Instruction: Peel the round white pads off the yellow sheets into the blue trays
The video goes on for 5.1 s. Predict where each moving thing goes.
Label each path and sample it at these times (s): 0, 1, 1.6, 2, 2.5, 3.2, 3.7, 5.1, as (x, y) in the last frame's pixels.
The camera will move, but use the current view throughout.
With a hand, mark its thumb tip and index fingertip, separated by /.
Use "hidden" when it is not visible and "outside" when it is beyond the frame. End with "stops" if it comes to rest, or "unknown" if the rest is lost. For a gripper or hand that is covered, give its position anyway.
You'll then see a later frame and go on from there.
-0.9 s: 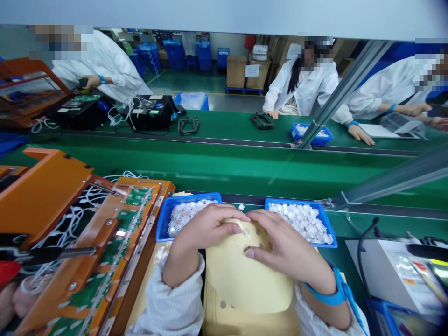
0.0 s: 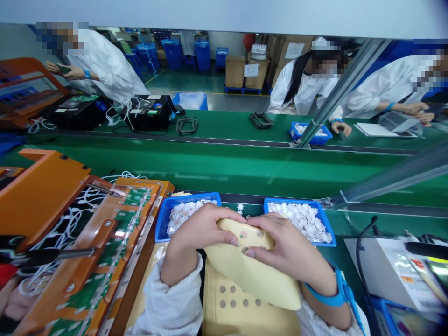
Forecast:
yellow backing sheet with round pads: (252, 264) (262, 260) (261, 260) (263, 260) (262, 258) (262, 237) (259, 244) (280, 257)
left hand: (243, 244)/(245, 223) (249, 235)/(244, 236) (249, 233)/(241, 237) (249, 237)/(242, 242) (249, 238)/(242, 235) (250, 237)/(245, 236) (252, 238)/(246, 236) (246, 257)/(261, 246)
right hand: (245, 250)/(241, 226) (246, 243)/(245, 239) (245, 242)/(244, 235) (245, 242)/(246, 240) (244, 242)/(244, 239) (249, 232)/(250, 232) (253, 228)/(253, 235) (307, 214)/(306, 220)

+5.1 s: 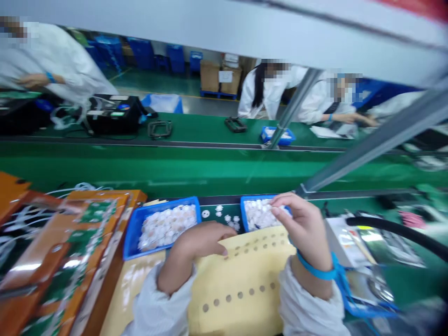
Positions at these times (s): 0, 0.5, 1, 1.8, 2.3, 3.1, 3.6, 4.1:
yellow backing sheet with round pads: (255, 248) (236, 272) stops
small white round plastic piece: hidden hidden hidden hidden hidden (245, 203) (235, 198) (232, 198)
small round adhesive pad: hidden (241, 217) (237, 212) (275, 216) (276, 213) (256, 199) (244, 201) (246, 201)
left hand: (224, 254)/(238, 242) (227, 239)/(233, 243) unknown
right hand: (270, 205)/(270, 210) (239, 215)/(243, 219) (235, 207)/(238, 213) (274, 211)/(274, 217) (279, 207)/(274, 212) (256, 197)/(256, 203) (246, 199)/(246, 203) (247, 198)/(248, 203)

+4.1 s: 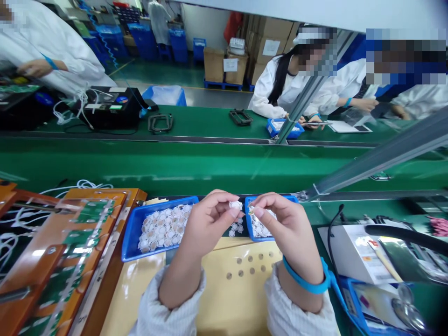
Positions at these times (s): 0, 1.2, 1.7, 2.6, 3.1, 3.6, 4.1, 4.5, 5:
small white round plastic piece: (236, 205) (238, 211) stops
small round adhesive pad: (252, 209) (249, 210) (243, 213) stops
left hand: (241, 208)/(237, 202) (242, 214)/(246, 204) (246, 216)/(247, 206) stops
right hand: (254, 207)/(254, 212) (250, 207)/(250, 214) (246, 208)/(247, 216) stops

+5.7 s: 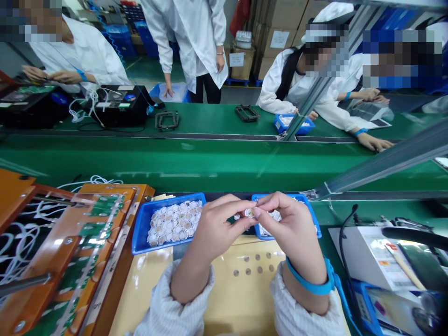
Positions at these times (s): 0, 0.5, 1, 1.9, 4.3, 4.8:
left hand: (256, 216)/(257, 207) (258, 219)/(252, 206) (244, 205)/(247, 208) (172, 187)/(176, 194) unknown
right hand: (253, 207)/(258, 215) (252, 211)/(250, 221) (250, 213)/(248, 222) (241, 217)/(238, 225) (272, 248)/(262, 252) (275, 242)/(264, 251)

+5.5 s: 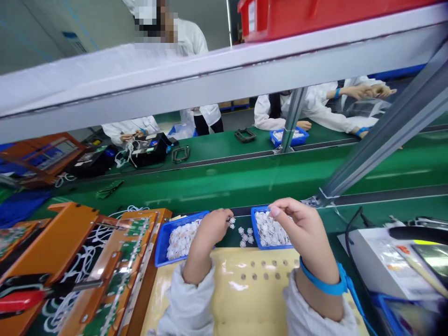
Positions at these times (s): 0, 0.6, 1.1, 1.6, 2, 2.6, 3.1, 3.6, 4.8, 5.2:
yellow backing sheet with round pads: (252, 289) (252, 289) (251, 296) (227, 275) (226, 267) (219, 276) (192, 261) (197, 257) (206, 230) (209, 237)
left hand: (232, 227)/(239, 224) (242, 229)/(248, 227) (247, 274)/(248, 259) (233, 246)/(237, 232) (223, 259)/(231, 225) (204, 241)/(215, 218) (195, 242)/(204, 220) (198, 250)/(206, 221) (218, 244)/(214, 220) (217, 246)/(218, 216)
right hand: (271, 206)/(269, 213) (265, 204)/(263, 209) (264, 207)/(263, 212) (229, 240)/(230, 238) (238, 221)/(236, 221) (220, 271)/(217, 226) (223, 252)/(206, 221) (204, 266)/(200, 218) (221, 231)/(220, 212) (214, 252)/(213, 220)

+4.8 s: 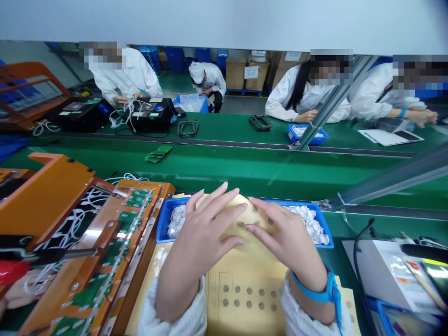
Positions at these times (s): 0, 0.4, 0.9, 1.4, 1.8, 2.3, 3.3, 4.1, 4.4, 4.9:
yellow backing sheet with round pads: (238, 219) (238, 228) (228, 247) (233, 217) (241, 216) (247, 225) (252, 221) (259, 209) (256, 206) (257, 206)
left hand: (245, 236)/(244, 209) (241, 237)/(243, 204) (236, 222)/(234, 192) (223, 211)/(222, 192) (247, 219)/(246, 197) (241, 218)/(236, 217) (244, 220)/(244, 224) (247, 220)/(243, 226) (242, 219)/(247, 227) (243, 220)/(248, 228)
right hand: (249, 222)/(247, 200) (237, 243)/(239, 208) (237, 243)/(235, 210) (246, 223)/(243, 200) (249, 221)/(245, 200) (247, 233)/(244, 222) (249, 220)/(248, 223) (252, 220)/(248, 222) (252, 222)/(251, 225) (252, 222)/(255, 227)

